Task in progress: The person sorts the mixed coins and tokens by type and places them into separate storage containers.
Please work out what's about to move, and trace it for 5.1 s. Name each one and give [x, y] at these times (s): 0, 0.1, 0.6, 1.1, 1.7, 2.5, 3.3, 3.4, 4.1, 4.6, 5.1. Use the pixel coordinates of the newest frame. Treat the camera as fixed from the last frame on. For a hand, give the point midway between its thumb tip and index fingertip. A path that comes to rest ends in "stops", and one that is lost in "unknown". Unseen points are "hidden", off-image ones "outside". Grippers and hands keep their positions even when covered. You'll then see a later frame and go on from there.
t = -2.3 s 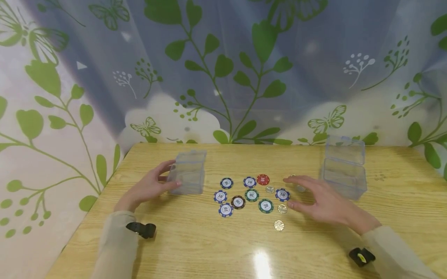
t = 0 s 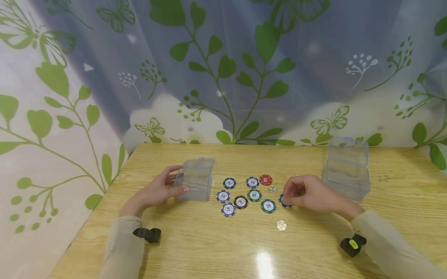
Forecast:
silver coin: [286, 199] [286, 198] [279, 188] [263, 180] [245, 177] [224, 174] [203, 176] [202, 176] [204, 194] stops
right hand: [282, 198] [282, 196] [275, 186] [260, 179] [244, 175] [223, 172] [204, 173] [203, 174] [204, 176] [212, 176] [222, 178]

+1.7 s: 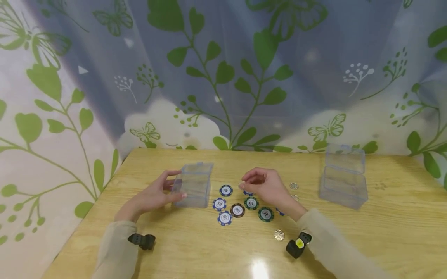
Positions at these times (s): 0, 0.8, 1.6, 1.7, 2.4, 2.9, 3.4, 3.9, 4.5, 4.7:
silver coin: [242, 184] [221, 180] [199, 182] [198, 182] [200, 201] stops
right hand: [241, 182] [219, 178] [200, 179] [200, 180] [200, 183] [208, 182] [219, 184] [231, 186] [243, 188] [248, 189]

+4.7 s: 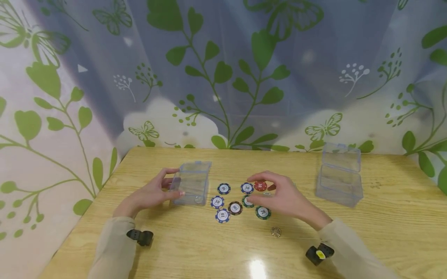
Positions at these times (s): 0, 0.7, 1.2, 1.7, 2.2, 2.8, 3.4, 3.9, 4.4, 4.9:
shiny pale gold coin: [276, 232] [276, 232] [276, 232] [276, 232] [276, 232] [276, 231] [277, 222] stops
right hand: [246, 187] [263, 193] [269, 211] [270, 224] [270, 228] [271, 228] [273, 219] stops

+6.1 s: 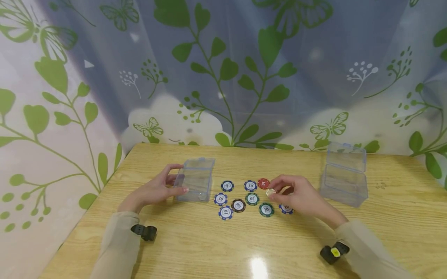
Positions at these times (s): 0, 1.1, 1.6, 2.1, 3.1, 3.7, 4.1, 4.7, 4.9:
shiny pale gold coin: [270, 193] [251, 182] [242, 179] [230, 178] [212, 176] [204, 176] [201, 179] [198, 195] [198, 195]
right hand: [267, 191] [248, 180] [239, 178] [229, 177] [211, 175] [203, 175] [200, 178] stops

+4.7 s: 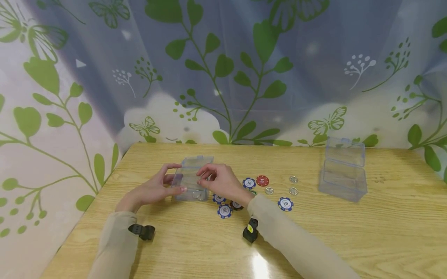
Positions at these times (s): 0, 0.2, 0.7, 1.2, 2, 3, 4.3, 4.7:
right hand: [199, 177] [199, 178] [200, 180] [204, 182] [221, 178] [248, 170] [266, 179] [268, 189]

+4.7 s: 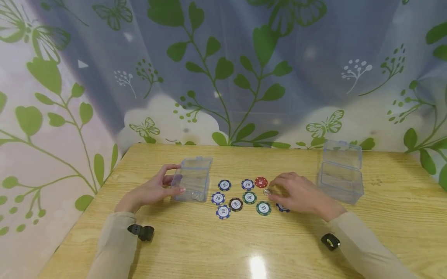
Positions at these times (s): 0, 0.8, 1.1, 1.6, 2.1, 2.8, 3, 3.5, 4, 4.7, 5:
silver coin: [267, 191] [267, 191] [268, 191] [271, 190] [270, 191] [267, 190] [265, 188] [257, 183] [246, 181] [228, 178] [223, 177]
right hand: [267, 190] [264, 191] [266, 192] [267, 190] [267, 191] [264, 189] [263, 187] [255, 183] [244, 180] [227, 177] [222, 177]

